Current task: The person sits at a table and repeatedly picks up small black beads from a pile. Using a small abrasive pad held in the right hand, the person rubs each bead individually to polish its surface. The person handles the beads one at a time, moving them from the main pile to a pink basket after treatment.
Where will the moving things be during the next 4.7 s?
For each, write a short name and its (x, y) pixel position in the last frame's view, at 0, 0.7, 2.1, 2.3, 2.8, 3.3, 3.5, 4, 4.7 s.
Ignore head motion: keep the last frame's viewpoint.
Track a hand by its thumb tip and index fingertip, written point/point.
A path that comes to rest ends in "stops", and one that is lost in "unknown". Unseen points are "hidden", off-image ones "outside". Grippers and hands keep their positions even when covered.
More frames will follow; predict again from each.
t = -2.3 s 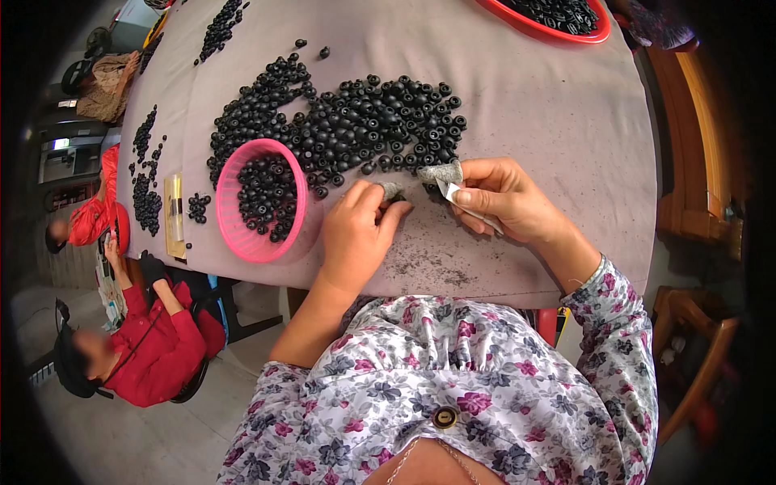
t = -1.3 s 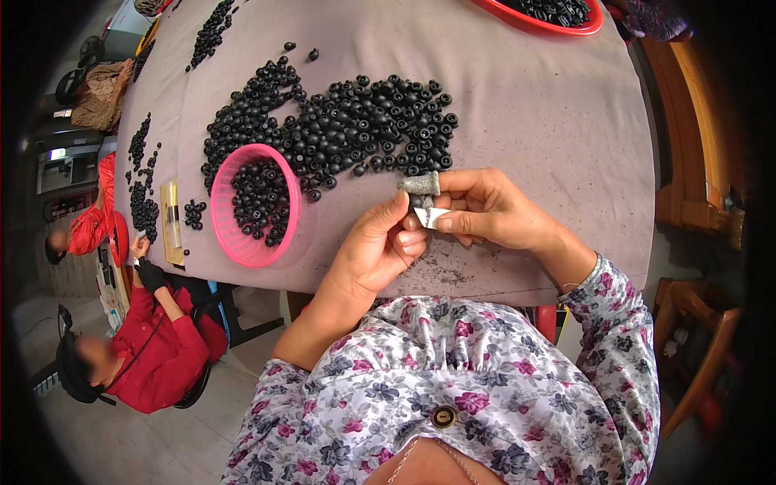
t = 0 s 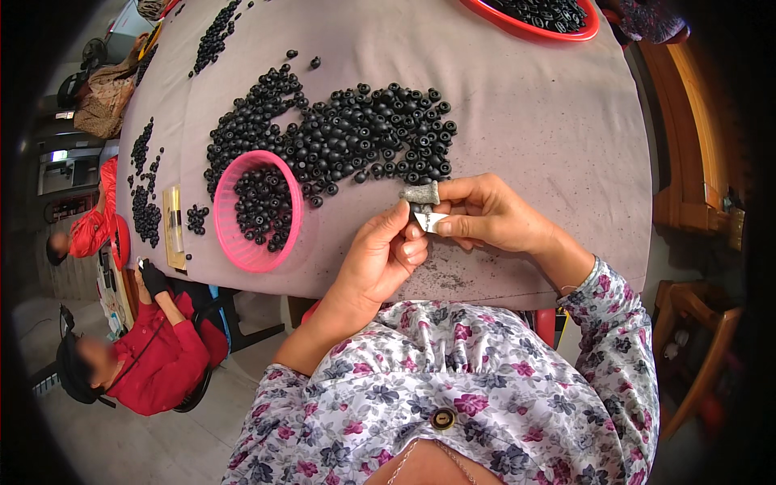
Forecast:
small silver scraping blade: (430, 222) (430, 221) (433, 221) (434, 215) (466, 168) (463, 170) (467, 162) (475, 152) (471, 141)
left hand: (395, 199)/(431, 206) (399, 201)/(428, 211) (398, 204)/(425, 210) (385, 203)/(412, 218) (388, 193)/(389, 193) (426, 200)/(420, 185) (407, 190)/(401, 177) (440, 182)/(435, 173) (435, 176)/(432, 171)
right hand: (438, 227)/(420, 215) (438, 224)/(424, 224) (440, 228)/(426, 218) (438, 220)/(423, 213) (462, 162)/(443, 150) (461, 163)/(445, 156) (465, 156)/(453, 158) (472, 142)/(460, 143) (471, 138)/(456, 130)

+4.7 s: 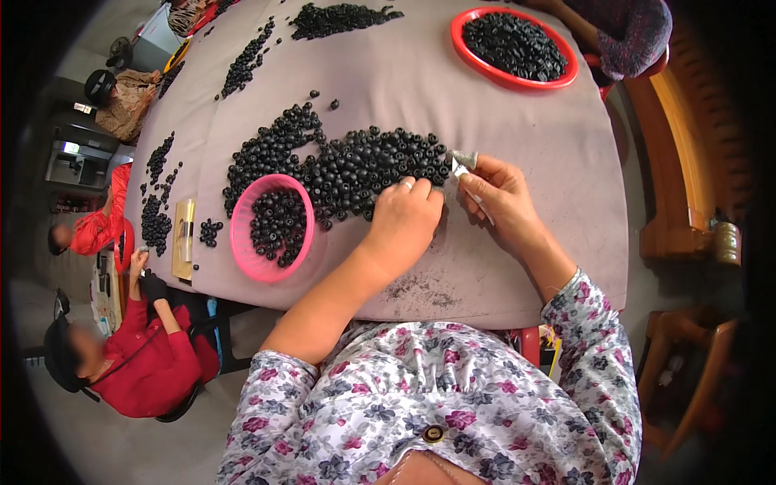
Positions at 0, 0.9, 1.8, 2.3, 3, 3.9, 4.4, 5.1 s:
small silver scraping blade: (464, 179) (472, 181) (466, 198) (397, 251) (392, 252) (388, 254) (407, 233) (415, 214)
black bead: hidden hidden (384, 235) (378, 241) (381, 246) (380, 248) (361, 248) hidden
left hand: (433, 211)/(430, 206) (437, 223)/(435, 212) (375, 230)/(390, 226) (363, 232)/(379, 230) (366, 236)/(380, 236) (365, 240)/(378, 234) (341, 241)/(359, 239) (371, 228)/(365, 223)
right hand: (464, 177)/(452, 171) (468, 179)/(459, 173) (462, 204)/(453, 186) (398, 254)/(383, 231) (395, 256)/(380, 242) (391, 255)/(380, 252) (401, 229)/(387, 226) (411, 209)/(398, 201)

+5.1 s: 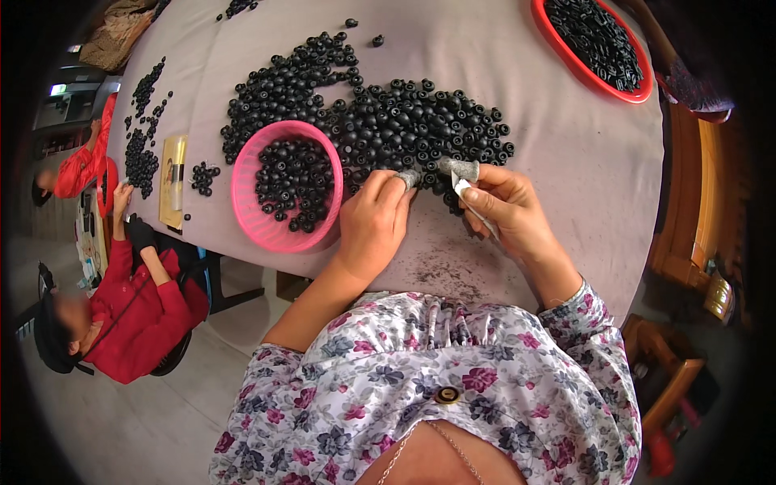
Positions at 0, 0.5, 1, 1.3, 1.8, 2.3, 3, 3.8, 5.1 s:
small silver scraping blade: (467, 194) (465, 195) (458, 193) (442, 224) (438, 225) (438, 224) (438, 225) (461, 213) (446, 210)
black bead: hidden hidden (429, 214) (417, 199) (428, 208) (426, 209) (426, 212) hidden hidden
left hand: (410, 194)/(405, 188) (417, 204)/(405, 200) (429, 220)/(417, 211) (404, 193)/(413, 203) (408, 200)/(420, 216) (408, 201)/(415, 221) (409, 205)/(434, 213) (337, 182)/(372, 194) (406, 197)/(408, 200)
right hand: (465, 189)/(448, 174) (462, 191)/(448, 183) (459, 199)/(443, 177) (444, 230)/(429, 194) (442, 233)/(427, 208) (441, 232)/(425, 212) (443, 234)/(426, 219) (454, 208)/(438, 206) (448, 220)/(431, 188)

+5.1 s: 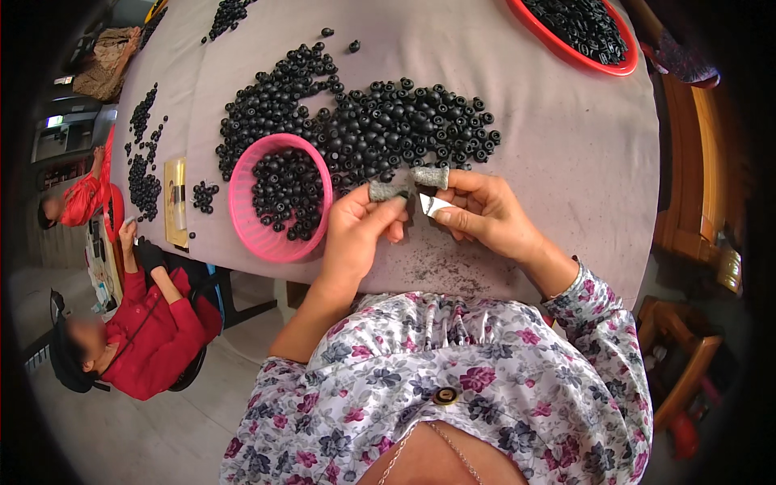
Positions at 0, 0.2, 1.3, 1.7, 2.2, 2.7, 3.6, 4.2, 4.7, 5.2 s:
small silver scraping blade: (435, 206) (429, 221) (429, 219) (430, 219) (430, 219) (434, 210) (459, 191) (449, 191) (433, 209) (433, 209)
black bead: (404, 196) (408, 196) (416, 203) (416, 206) (416, 207) (415, 207) hidden hidden hidden hidden
left hand: (396, 198)/(399, 200) (388, 191)/(401, 200) (395, 199)/(418, 206) (396, 200)/(421, 205) (397, 199)/(411, 214) (394, 199)/(418, 204) (420, 187)/(413, 180) (416, 179)/(411, 177) (396, 183)/(411, 197) (395, 188)/(409, 209)
right hand: (437, 216)/(419, 186) (432, 228)/(413, 194) (433, 225)/(415, 205) (434, 226)/(416, 206) (434, 223)/(416, 208) (436, 210)/(419, 207) (456, 180)/(434, 165) (448, 191)/(428, 175) (435, 215)/(417, 189) (434, 217)/(417, 195)

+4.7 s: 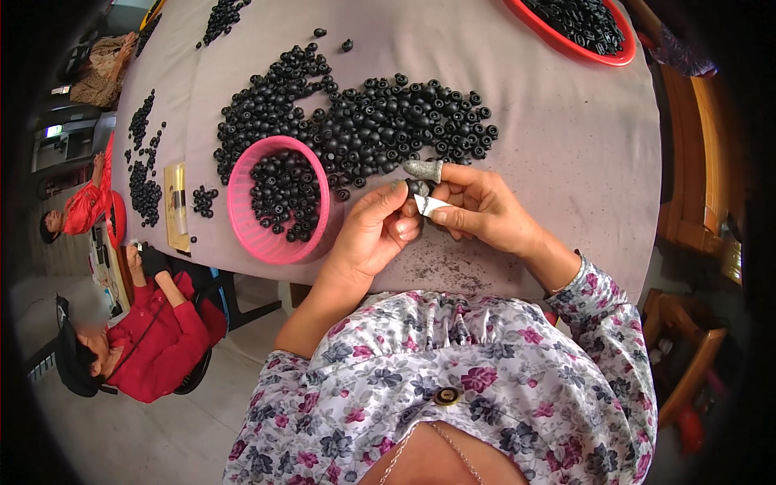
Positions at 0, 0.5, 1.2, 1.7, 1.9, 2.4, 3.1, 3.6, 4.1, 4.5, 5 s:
small silver scraping blade: (430, 206) (430, 206) (428, 214) (429, 210) (430, 213) (431, 212) (431, 210) (439, 205) (474, 161) (476, 151) (474, 152)
left hand: (393, 181)/(408, 195) (392, 186)/(407, 207) (391, 187)/(401, 213) (392, 189)/(411, 206) (393, 190)/(408, 209) (395, 189)/(410, 205) (396, 194)/(419, 197) (394, 191)/(420, 195) (374, 183)/(386, 185) (412, 175)/(406, 166) (409, 170)/(401, 164)
right hand: (432, 212)/(414, 186) (431, 214)/(414, 192) (432, 220)/(415, 204) (435, 220)/(414, 199) (435, 222)/(412, 199) (435, 220)/(413, 200) (434, 210)/(419, 206) (436, 201)/(419, 199) (471, 152)/(453, 144) (473, 145)/(458, 132) (470, 147)/(459, 146)

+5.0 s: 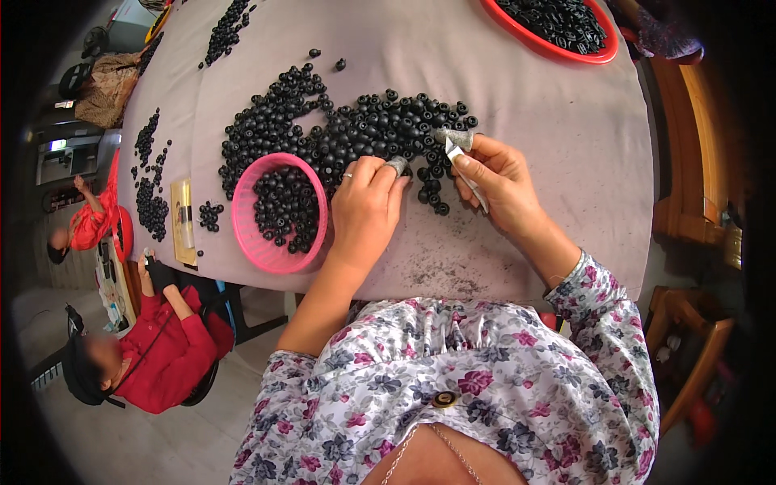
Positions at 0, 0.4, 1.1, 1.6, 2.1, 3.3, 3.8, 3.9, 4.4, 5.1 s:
small silver scraping blade: (461, 161) (461, 161) (430, 210) (426, 214) stops
black bead: hidden (406, 187) (406, 197) (409, 201) (409, 203) (411, 204) (411, 206) (412, 206) (411, 206) (407, 211)
left hand: (402, 183)/(394, 177) (404, 194)/(394, 181) (389, 192)/(408, 192) (389, 191)/(412, 199) (392, 198)/(410, 197) (394, 202)/(421, 198) (397, 202)/(422, 200) (397, 203)/(421, 200) (397, 202)/(421, 196) (389, 208)/(414, 205)
right hand: (456, 157)/(447, 157) (456, 158)/(448, 160) (433, 215)/(416, 197) (430, 221)/(416, 207) (432, 219)/(418, 208) stops

